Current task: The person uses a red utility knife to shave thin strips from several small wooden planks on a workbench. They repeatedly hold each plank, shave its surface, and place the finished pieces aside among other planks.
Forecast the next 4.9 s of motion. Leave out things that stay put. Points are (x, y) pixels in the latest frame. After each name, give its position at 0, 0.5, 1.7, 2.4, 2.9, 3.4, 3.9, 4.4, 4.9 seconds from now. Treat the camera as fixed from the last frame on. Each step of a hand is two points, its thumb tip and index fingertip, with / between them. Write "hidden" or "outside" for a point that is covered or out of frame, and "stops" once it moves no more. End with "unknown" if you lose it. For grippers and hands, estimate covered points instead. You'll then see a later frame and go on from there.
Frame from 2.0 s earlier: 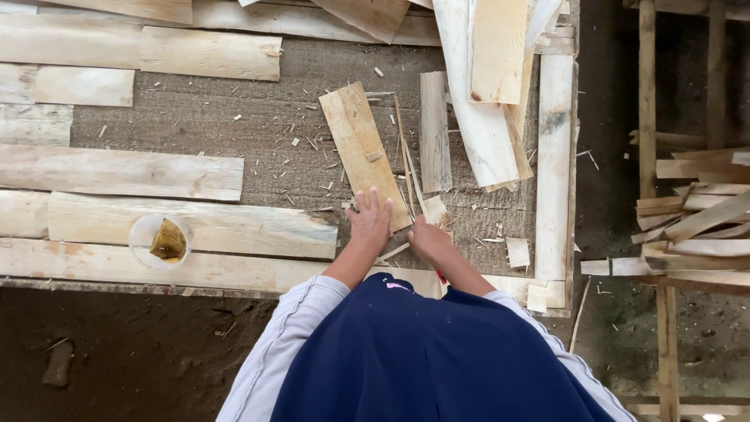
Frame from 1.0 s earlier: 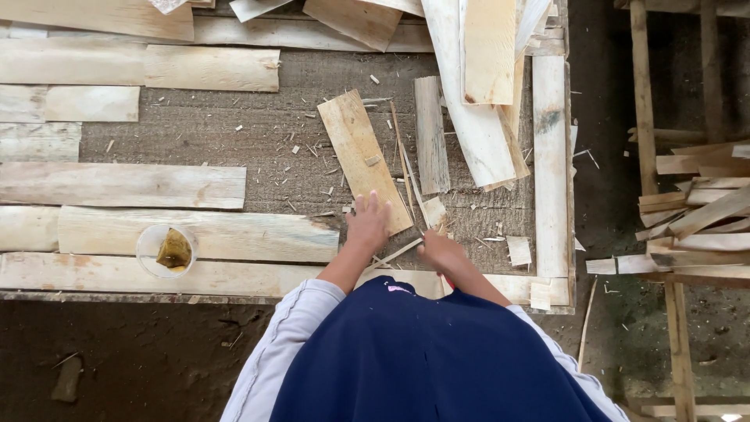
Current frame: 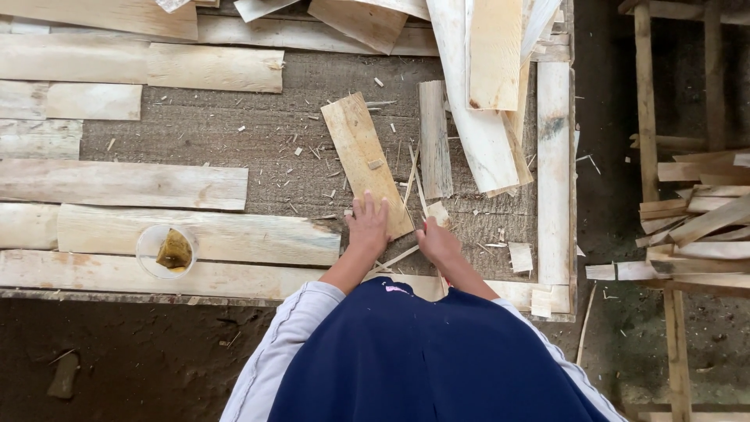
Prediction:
tan wooden veneer plank: (366, 164) (365, 164) (364, 165) (366, 168) (374, 164) (395, 178) (397, 198) (388, 213) (384, 208)
red utility knife: (429, 240) (409, 223) (431, 257) (419, 231) (430, 234) (453, 210) (437, 206) (425, 204) (405, 181)
left hand: (389, 238)/(384, 202) (390, 241)/(384, 202) (388, 241)/(384, 202) (382, 214)/(365, 193) (374, 206)/(375, 199) (359, 171)/(357, 188) (382, 192)/(381, 198) (394, 234)/(385, 196) (372, 228)/(384, 197)
right hand: (415, 232)/(423, 234) (399, 229)/(409, 234) (406, 227)/(414, 228) (408, 235)/(418, 235) (407, 221)/(413, 210) (452, 175)/(454, 175) (413, 195)/(423, 181) (406, 183)/(416, 186) (380, 159)/(392, 160)

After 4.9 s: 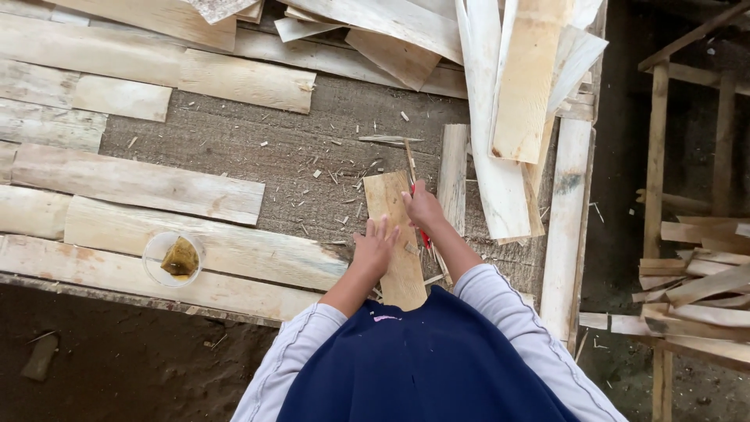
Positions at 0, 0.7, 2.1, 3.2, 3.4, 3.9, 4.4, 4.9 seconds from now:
red utility knife: (421, 218) (420, 216) (419, 219) (420, 227) (421, 233) (420, 228) (425, 243) (428, 260)
left hand: (382, 259)/(397, 230) (382, 246)/(397, 230) (384, 244)/(397, 232) (385, 241)/(398, 230) (386, 244)/(399, 231) (382, 250)/(397, 231) (377, 264)/(399, 230) (386, 240)/(373, 218)
right hand: (400, 194)/(410, 195) (396, 187)/(408, 189) (397, 189)/(408, 191) (399, 199)/(408, 199) (404, 203)/(411, 204) (404, 218)/(413, 219) (414, 239)/(420, 239) (411, 246)/(422, 247)

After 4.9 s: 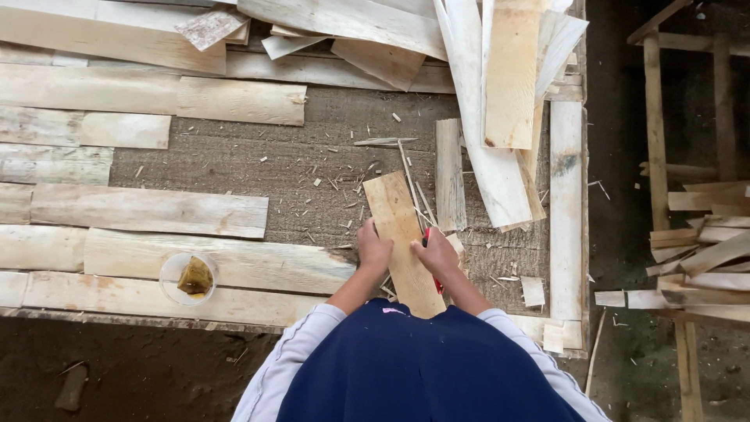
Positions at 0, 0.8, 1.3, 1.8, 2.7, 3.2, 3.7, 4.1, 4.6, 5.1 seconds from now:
tan wooden veneer plank: (403, 244) (348, 223) (353, 212) (345, 211) stops
red utility knife: (431, 256) (446, 241) (455, 211) (429, 228) (421, 237) (433, 238) (427, 237) (443, 245) (429, 227) (427, 232)
narrow grey wooden plank: (450, 175) (450, 175) (449, 167) (424, 189) (410, 209) stops
left hand: (389, 241)/(374, 220) (373, 201)/(382, 200) (378, 205)/(385, 186) (390, 218)/(395, 196) (403, 237)/(406, 205) stops
right hand: (413, 243)/(425, 244) (434, 222)/(443, 220) (435, 216)/(459, 202) (411, 237)/(432, 221) (403, 249)/(423, 219) (420, 247)/(424, 236) (415, 244)/(419, 231) (431, 231)/(443, 226) (412, 210)/(424, 211) (410, 214)/(422, 213)

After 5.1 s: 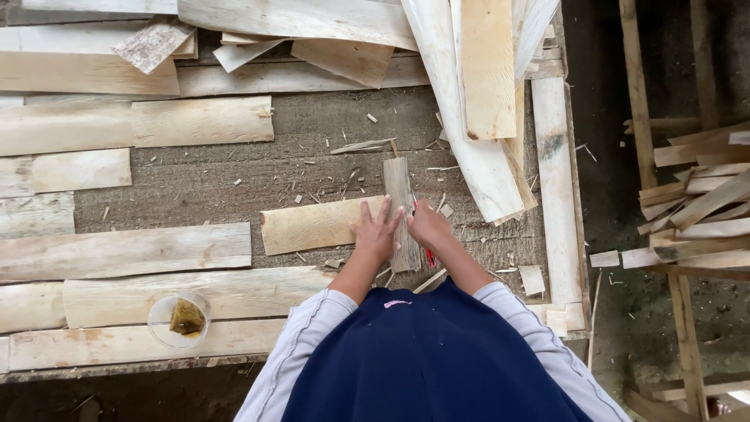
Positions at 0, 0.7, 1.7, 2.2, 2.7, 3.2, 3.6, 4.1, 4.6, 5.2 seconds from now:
red utility knife: (423, 237) (429, 277) (425, 237) (426, 235) (434, 279) (433, 255) (423, 235) (423, 240) (432, 295) (424, 236)
right hand: (403, 221)/(415, 217) (410, 259)/(422, 256) (405, 216)/(419, 215) (407, 213)/(420, 208) (412, 255)/(423, 252) (415, 237)/(427, 238) (408, 213)/(419, 213) (405, 217)/(414, 216) (414, 267)/(425, 263) (408, 213)/(418, 214)

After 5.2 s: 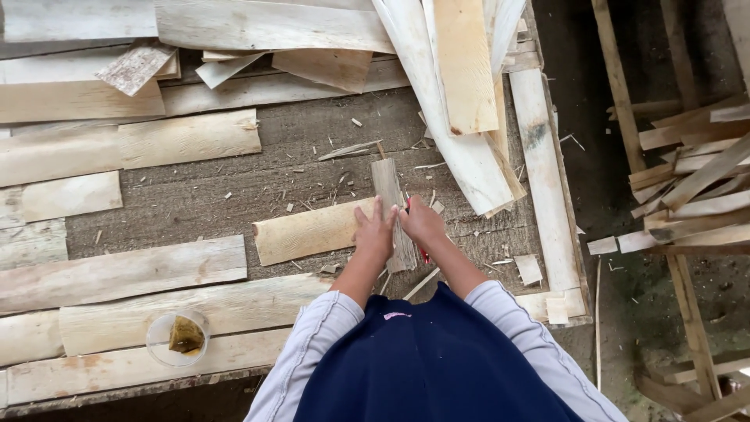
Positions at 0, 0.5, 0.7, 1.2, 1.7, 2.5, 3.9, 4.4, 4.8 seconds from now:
tan wooden veneer plank: (322, 231) (322, 232) (322, 232) (323, 230) (320, 230) (313, 237) (338, 260) (346, 260) (357, 257)
red utility knife: (417, 234) (415, 239) (419, 250) (429, 282) (442, 240) (467, 267) stops
narrow grey wooden plank: (393, 215) (390, 213) (391, 213) (393, 213) (393, 219) (395, 231) (427, 303) stops
left hand: (392, 249)/(393, 211) (391, 248)/(393, 212) (388, 248)/(393, 212) (391, 247)/(393, 210) (384, 242)/(381, 203) (377, 210)/(376, 210) (395, 212)/(383, 219) (394, 208)/(385, 215) (408, 208)/(398, 214)
right hand: (397, 211)/(408, 212) (387, 214)/(404, 216) (394, 226)/(407, 221) (405, 256)/(416, 249) (433, 248)/(442, 245) (387, 248)/(398, 243) (419, 213)/(409, 217) (422, 211)/(406, 218) (431, 211)/(417, 213)

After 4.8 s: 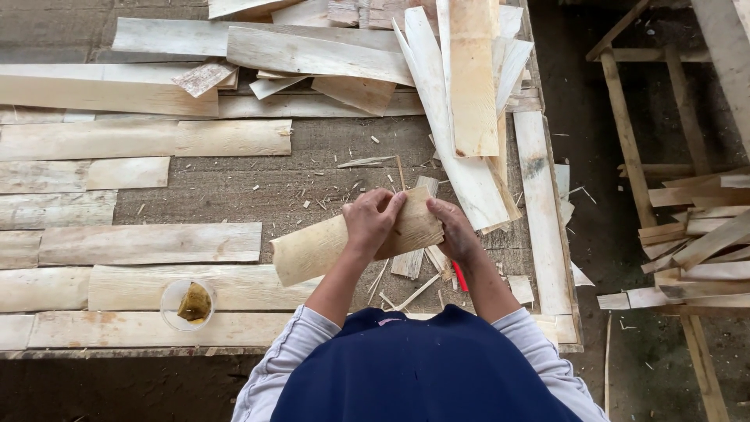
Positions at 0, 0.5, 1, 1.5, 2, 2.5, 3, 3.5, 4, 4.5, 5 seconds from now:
tan wooden veneer plank: (356, 236) (353, 233) (359, 238) (358, 243) (358, 249) (334, 244) (325, 263) (325, 279) (319, 289) (358, 282) (359, 282)
red utility knife: (459, 275) (459, 275) (459, 275) (459, 275) (459, 275) (459, 275) (452, 251) (444, 239) (434, 252) stops
narrow grey wooden plank: (411, 252) (411, 252) (411, 252) (411, 252) (411, 252) (411, 252) (411, 252) (411, 252) (434, 206) (458, 213) (458, 213)
left hand: (405, 195)/(397, 202) (399, 192)/(393, 201) (399, 193)/(395, 203) (403, 204)/(399, 210) (398, 208)/(396, 216) (387, 214)/(375, 213) (378, 219)/(373, 222) (369, 240)/(370, 241) (362, 247)/(362, 247) (399, 245)/(395, 244) (416, 275)/(422, 261)
right hand: (426, 203)/(414, 205) (424, 209)/(419, 222) (430, 212)/(418, 218) (419, 209)/(395, 208) (418, 205)/(401, 206) (407, 222)/(419, 235) (430, 248)/(437, 239) (442, 252)/(446, 245) (427, 255)/(413, 241) (425, 257)/(431, 251) (429, 254)/(434, 255)

